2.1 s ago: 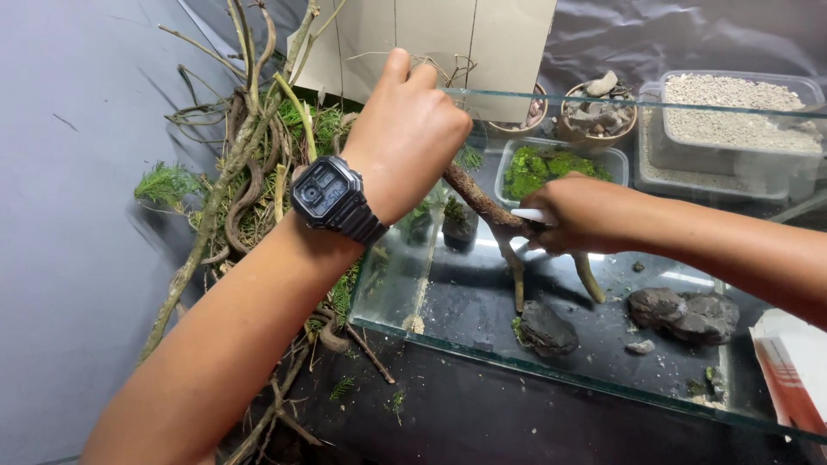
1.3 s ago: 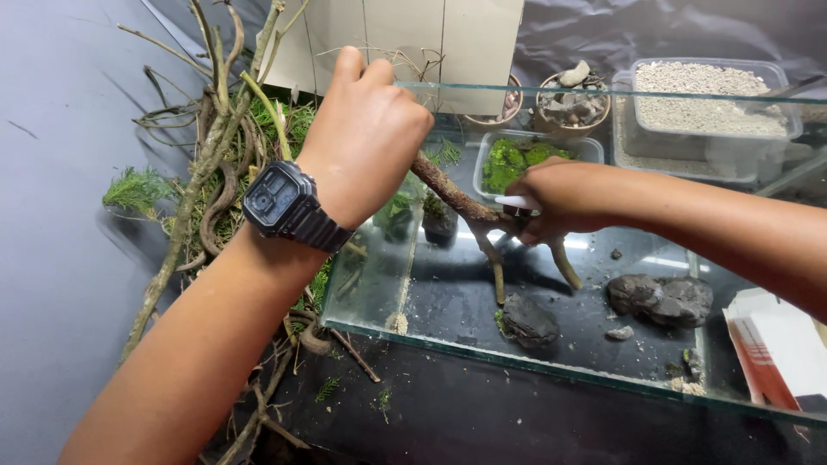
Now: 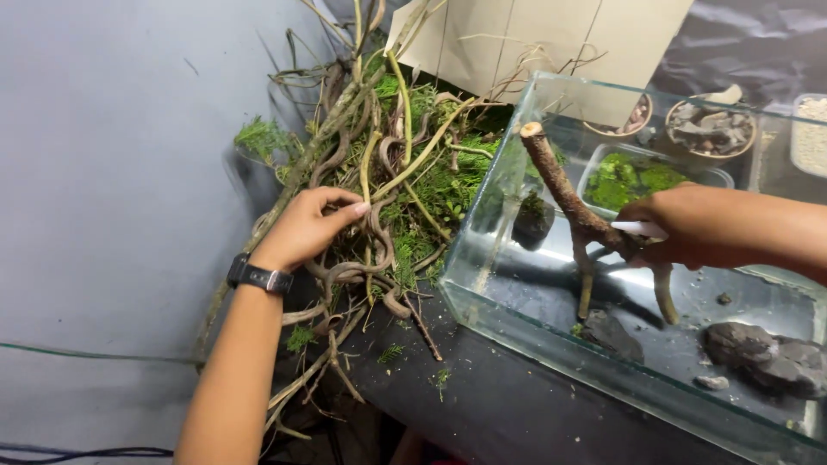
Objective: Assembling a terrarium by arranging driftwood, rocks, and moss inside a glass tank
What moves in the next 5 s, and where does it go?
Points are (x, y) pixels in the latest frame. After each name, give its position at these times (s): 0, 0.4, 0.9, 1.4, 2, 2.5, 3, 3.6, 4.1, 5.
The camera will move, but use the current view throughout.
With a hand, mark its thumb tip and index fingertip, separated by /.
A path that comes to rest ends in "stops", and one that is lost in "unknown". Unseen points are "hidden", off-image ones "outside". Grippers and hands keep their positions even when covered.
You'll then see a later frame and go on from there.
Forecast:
small white glue bottle: (638, 229) (636, 230) (638, 231) (638, 233) (635, 234) (634, 233) (634, 232) (633, 234) (634, 235) (455, 45)
long forked branch: (317, 142) (317, 142) (317, 142) (317, 142) (317, 142) (317, 142) (317, 142) (317, 142) (335, 95) (343, 91)
crooked yellowish twig: (366, 174) (345, 185) (285, 148) (326, 158) (325, 150) (309, 144) (353, 155) (345, 156) (337, 158) (337, 158)
left hand: (368, 206)/(366, 205) (346, 191)/(350, 199) (298, 146)/(306, 131) (354, 189)/(336, 185) (348, 173)/(348, 168) (319, 152)/(333, 148) (359, 181)/(358, 166) (364, 177)/(366, 167) (344, 120)/(348, 127) (357, 104)/(368, 123)
right hand: (631, 264)/(641, 255) (630, 261)/(621, 239) (631, 261)/(622, 239) (629, 261)/(629, 251) (628, 258)/(633, 254) (627, 260)/(639, 253) (626, 256)/(633, 254) (626, 262)/(631, 256) (626, 262)/(630, 257) (465, 84)/(475, 57)

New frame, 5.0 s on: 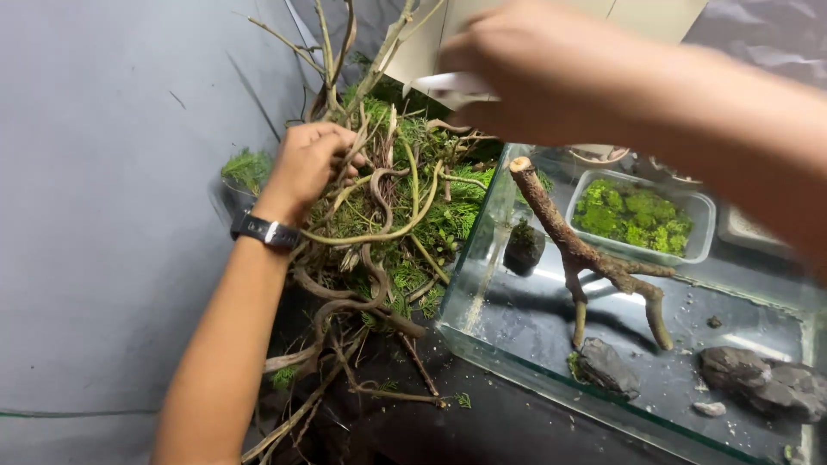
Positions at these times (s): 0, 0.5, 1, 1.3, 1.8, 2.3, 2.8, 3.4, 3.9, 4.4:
small white glue bottle: (450, 84) (358, 134) (352, 149) (350, 156) (342, 151) (351, 149) (389, 141) (389, 119) (377, 94) (446, 114)
long forked branch: (339, 127) (322, 126) (324, 145) (322, 145) (313, 136) (313, 138) (315, 138) (287, 136) (294, 141) (294, 134)
left hand: (351, 137)/(363, 155) (318, 149)/(339, 145) (324, 179)/(318, 141) (322, 171)/(320, 151) (336, 175)/(309, 156) (334, 161)/(311, 142) (342, 167)/(308, 152) (322, 145)/(295, 152) (326, 156)/(308, 160) (329, 152)/(313, 159)
right hand: (460, 121)/(469, 96) (368, 143)/(380, 145) (392, 159)/(369, 167) (362, 159)/(359, 153) (349, 173)/(355, 170) (351, 175)/(366, 164) (391, 159)/(400, 152) (377, 137)/(401, 118) (360, 101)/(376, 75) (451, 135)/(451, 123)

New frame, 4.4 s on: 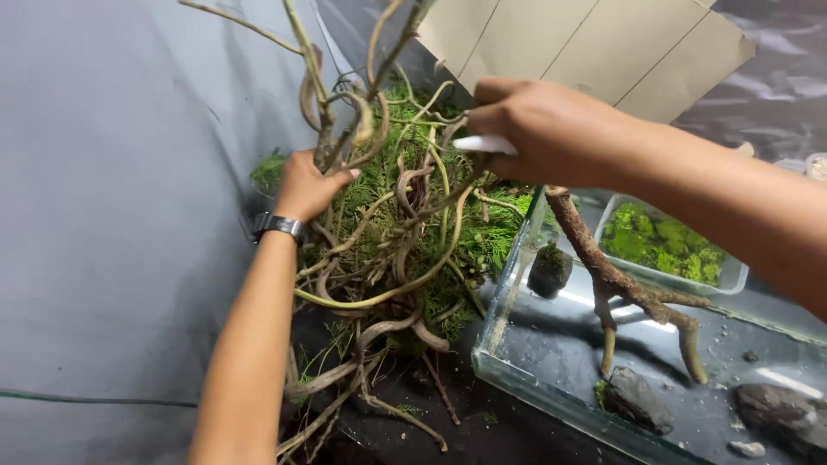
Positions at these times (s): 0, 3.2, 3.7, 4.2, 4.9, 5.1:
small white glue bottle: (485, 145) outside hidden hidden hidden hidden
black and green pliers: hidden outside hidden hidden (480, 108) (459, 129)
twisted brown vine: hidden hidden (448, 139) (423, 141) (424, 201) (426, 200)
right hand: (489, 165)/(490, 153) outside unknown

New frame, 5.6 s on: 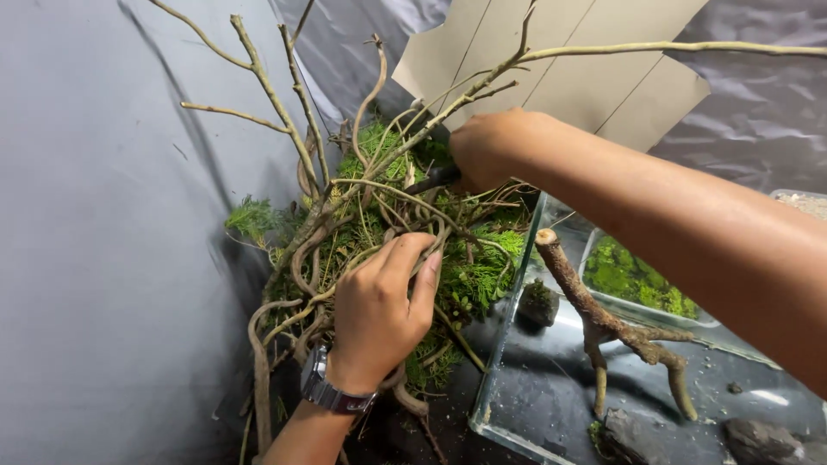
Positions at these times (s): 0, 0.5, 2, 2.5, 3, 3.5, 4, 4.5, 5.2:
black and green pliers: (435, 180) (435, 177) (395, 171) (445, 134) (396, 111) (416, 175) (434, 234) (351, 316) (353, 303)
twisted brown vine: (426, 252) (414, 248) (380, 227) (382, 225) (326, 232) (321, 217) (303, 205) (325, 233) (335, 215)
left hand: (436, 256)/(438, 242) (425, 248)/(426, 236) (364, 227)/(377, 219) (378, 289)/(375, 239) (334, 285)/(341, 247) (305, 299)/(320, 293) (306, 265)/(310, 260) (344, 271)/(339, 273) (338, 255)/(331, 261)
right hand: (460, 182)/(475, 168) (469, 175)/(483, 172) (411, 251)/(413, 218) (451, 197)/(466, 188) (411, 186)/(399, 147) unknown

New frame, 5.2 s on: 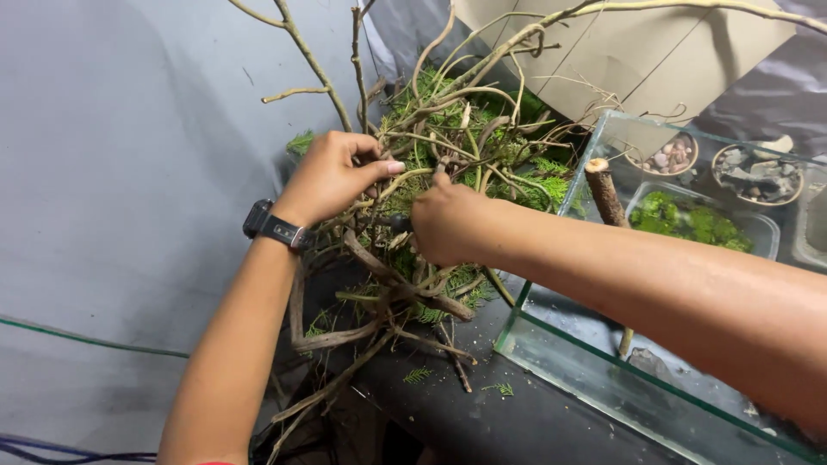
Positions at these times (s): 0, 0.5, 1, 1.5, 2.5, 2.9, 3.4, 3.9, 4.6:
black and green pliers: (399, 223) (391, 224) hidden hidden (385, 203) (392, 199) (410, 189) (408, 179) outside
twisted brown vine: (394, 129) (403, 137) (407, 128) (406, 112) (402, 98) (410, 98) (426, 73) (428, 46) (478, 28)
left hand: (393, 168)/(386, 173) (397, 177)/(384, 172) (385, 168)/(368, 174) (396, 152)/(381, 156) (388, 131)/(378, 156) (403, 128)/(394, 145) (411, 103)/(397, 123) (394, 74)/(388, 96) (435, 53)/(417, 79)
right hand: (421, 236)/(433, 237) (384, 236)/(406, 223) (398, 218)/(395, 207) (408, 203)/(404, 196) (418, 208)/(410, 213) (429, 224)/(428, 230) (416, 218)/(439, 221) (414, 208)/(446, 190) (547, 93)/(598, 12)

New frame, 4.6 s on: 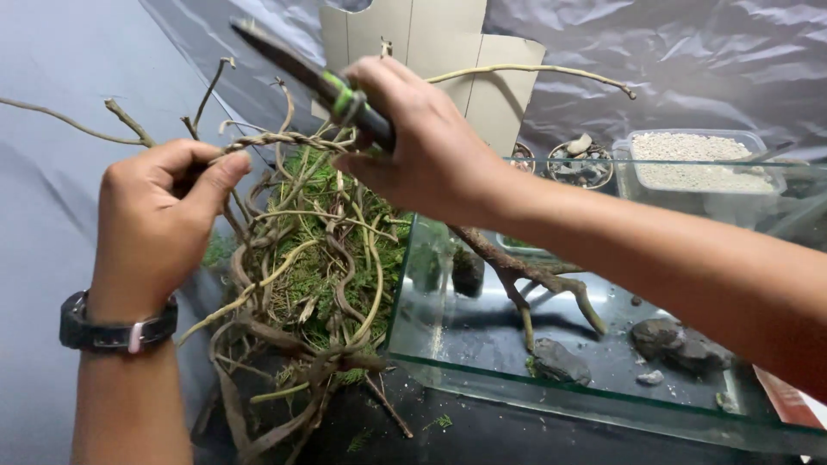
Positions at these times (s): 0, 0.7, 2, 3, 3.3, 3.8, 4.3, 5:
black and green pliers: (339, 97) (302, 105) (321, 162) (338, 68) (315, 96) (293, 111) (322, 77) (251, 133)
twisted brown vine: (265, 138) (257, 172) (231, 38) (83, 80) (22, 117) outside outside (250, 244)
left hand: (243, 162)/(235, 185) (280, 246)/(290, 227) outside/(65, 66) (350, 221)/(345, 198) (339, 209)/(337, 189) (336, 214)/(332, 203) (314, 220)/(308, 183) (257, 245)/(288, 227)
right hand: (340, 173)/(344, 112) (309, 146)/(319, 112) (311, 204)/(313, 184) (317, 107)/(293, 109) (299, 132)/(300, 142) (277, 151)/(283, 166) (295, 126)/(324, 161) (256, 169)/(298, 170)

